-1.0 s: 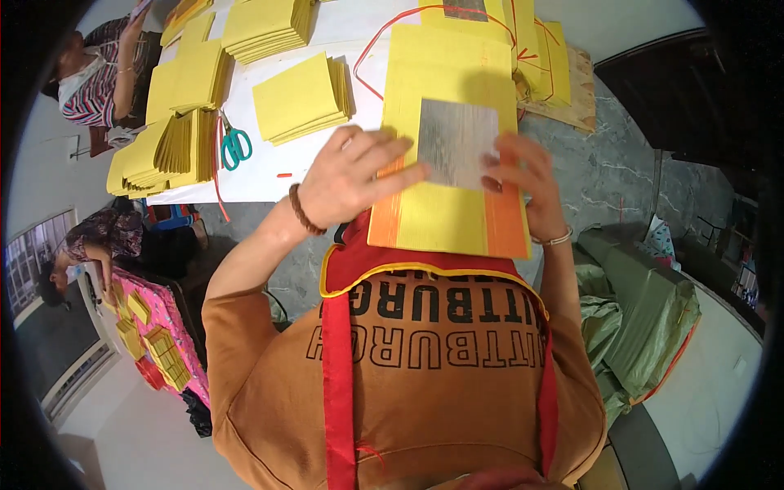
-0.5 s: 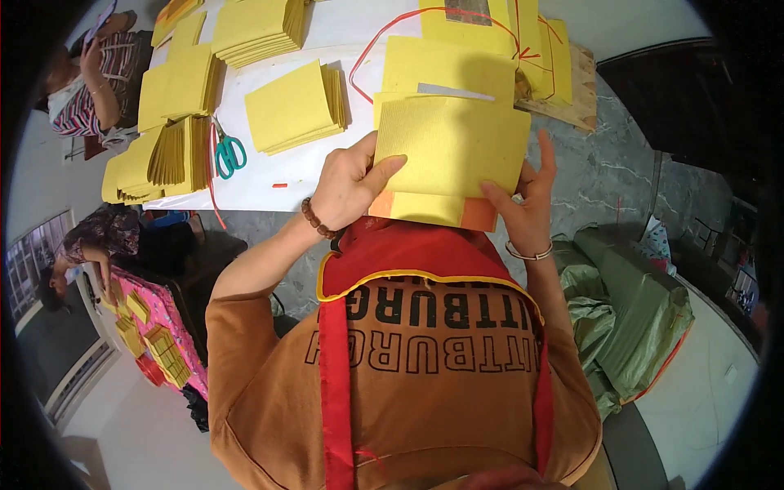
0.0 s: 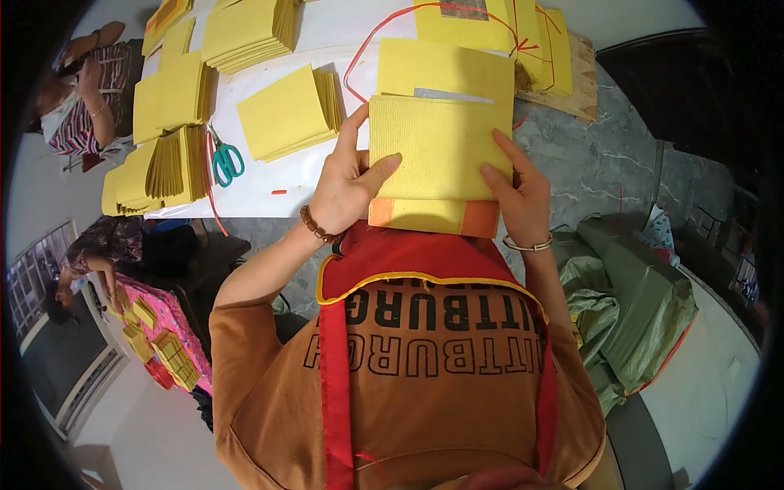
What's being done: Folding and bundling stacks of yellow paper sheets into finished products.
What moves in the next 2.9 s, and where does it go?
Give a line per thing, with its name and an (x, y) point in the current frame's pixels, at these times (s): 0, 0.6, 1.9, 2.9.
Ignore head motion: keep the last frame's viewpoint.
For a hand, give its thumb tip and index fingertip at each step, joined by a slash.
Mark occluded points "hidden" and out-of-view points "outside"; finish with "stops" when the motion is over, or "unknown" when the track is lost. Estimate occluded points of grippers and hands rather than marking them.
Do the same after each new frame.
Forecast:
yellow paper sheets with silver foil patch: (440, 145) (441, 145) (284, 112) (275, 125)
yellow paper sheets with silver foil patch: (431, 216) (431, 216) (431, 216) (443, 142)
left hand: (395, 159)/(371, 111) (459, 208)/(470, 152) (282, 129)/(287, 105) (419, 225)/(440, 183)
right hand: (485, 169)/(495, 135) (482, 165)/(493, 132) (515, 172)/(513, 147) (486, 171)/(485, 160)

